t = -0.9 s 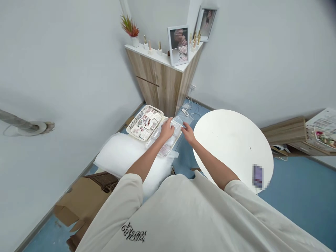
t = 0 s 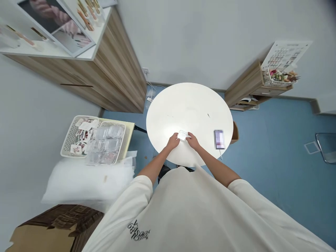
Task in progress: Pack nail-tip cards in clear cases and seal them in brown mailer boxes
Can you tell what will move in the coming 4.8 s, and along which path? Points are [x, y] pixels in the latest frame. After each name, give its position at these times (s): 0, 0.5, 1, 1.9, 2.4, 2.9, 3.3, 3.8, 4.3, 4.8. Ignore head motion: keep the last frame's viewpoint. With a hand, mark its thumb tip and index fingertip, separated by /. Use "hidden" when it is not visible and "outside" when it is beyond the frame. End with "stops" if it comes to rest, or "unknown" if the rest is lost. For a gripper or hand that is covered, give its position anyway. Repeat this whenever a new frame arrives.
left hand: [179, 140]/[179, 134] [184, 143]/[183, 138] [185, 142]/[183, 136] [181, 145]/[180, 138] [180, 146]/[180, 138] [182, 137]/[180, 134] [182, 139]/[181, 136] [182, 141]/[182, 138] [182, 138]/[183, 136] [182, 138]/[182, 135]
right hand: [186, 138]/[188, 132] [191, 141]/[191, 135] [189, 143]/[189, 136] [188, 146]/[188, 139] [188, 144]/[188, 138] [191, 138]/[188, 137] [190, 139]/[188, 139] stops

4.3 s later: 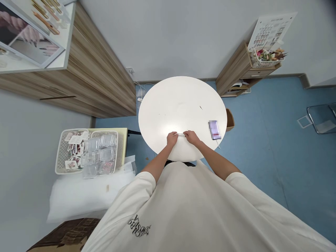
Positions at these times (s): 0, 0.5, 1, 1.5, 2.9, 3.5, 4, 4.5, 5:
left hand: [177, 135]/[178, 133] [177, 135]/[177, 132] [176, 142]/[174, 136] [179, 142]/[178, 136] [117, 156]/[116, 151] [73, 158]/[72, 152] [83, 155]/[81, 143] [85, 154]/[83, 144] [80, 145]/[73, 138]
right hand: [185, 135]/[182, 136] [186, 137]/[182, 135] [188, 136]/[186, 132] [187, 139]/[185, 135] [133, 147]/[130, 147] [91, 153]/[89, 153] [94, 149]/[93, 149] [96, 149]/[94, 149] [90, 152]/[90, 149]

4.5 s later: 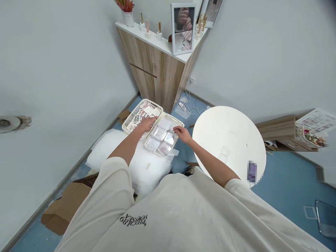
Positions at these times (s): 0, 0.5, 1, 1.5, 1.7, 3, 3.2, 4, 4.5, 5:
clear plastic hinged case: [224, 153] [224, 153] [224, 153] [224, 153] [224, 153] [224, 155] [225, 154] [225, 155] [225, 155] [214, 147]
nail-tip card: hidden [166, 117] [217, 139] [250, 161] [249, 165] [246, 158] stops
left hand: [154, 127]/[157, 118] [170, 121]/[166, 112] [207, 138]/[205, 132] [230, 159]/[226, 150] [226, 161]/[222, 153] [226, 153]/[223, 147] [226, 152]/[224, 146] [223, 159]/[225, 155] [224, 167]/[226, 162] [209, 157]/[212, 151]
right hand: [177, 131]/[173, 129] [176, 131]/[174, 128] [212, 141]/[209, 139] [236, 162]/[234, 161] [234, 165]/[232, 165] [235, 154]/[231, 152] [239, 153]/[233, 152] [232, 162]/[229, 158] [226, 169]/[225, 159] [215, 161]/[214, 152]

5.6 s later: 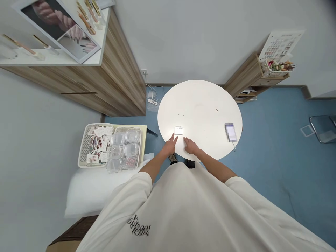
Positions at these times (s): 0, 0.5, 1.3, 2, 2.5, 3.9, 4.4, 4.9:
bubble wrap sheet: hidden hidden hidden [105, 197] [97, 212] [193, 129] [198, 129] [197, 130]
left hand: [174, 148]/[178, 137] [181, 162]/[182, 150] [162, 192]/[159, 182] [142, 201]/[136, 189] [147, 210]/[144, 195] [198, 148]/[196, 140] [197, 151]/[197, 143] [191, 150]/[193, 141]
right hand: [186, 148]/[184, 138] [194, 159]/[192, 150] [179, 182]/[175, 176] [156, 197]/[153, 190] [137, 193]/[137, 190] [214, 135]/[216, 126] [208, 140]/[212, 135] [204, 144]/[202, 138]

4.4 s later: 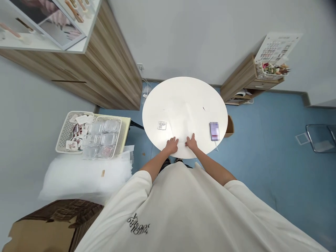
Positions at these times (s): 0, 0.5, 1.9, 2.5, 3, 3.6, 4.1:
clear plastic hinged case: [162, 125] [162, 125] [181, 128] [181, 127] [182, 125] hidden hidden
nail-tip card: [162, 125] [162, 125] [181, 129] hidden hidden hidden hidden
left hand: [176, 147]/[178, 140] [171, 146]/[174, 138] [178, 133]/[182, 128] [180, 132]/[182, 126] [175, 124]/[177, 122] [178, 132]/[182, 127] [179, 133]/[182, 128]
right hand: [188, 137]/[194, 134] [185, 141]/[184, 136] [189, 143]/[187, 137] [190, 139]/[187, 138] [188, 128]/[186, 129] [187, 124]/[186, 124] [187, 133]/[183, 129]

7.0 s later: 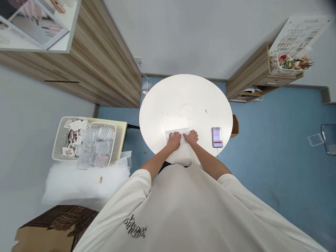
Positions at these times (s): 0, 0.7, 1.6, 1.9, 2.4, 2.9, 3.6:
left hand: [178, 141]/[181, 134] [177, 144]/[181, 136] [173, 143]/[178, 138] [168, 140]/[165, 135] [170, 136]/[168, 137] [178, 136]/[178, 135] [176, 138]/[179, 134]
right hand: [184, 134]/[190, 132] [185, 134]/[189, 132] [182, 136]/[179, 131] [181, 139]/[179, 130] [181, 139]/[179, 131] [182, 138]/[179, 131] [184, 140]/[180, 134]

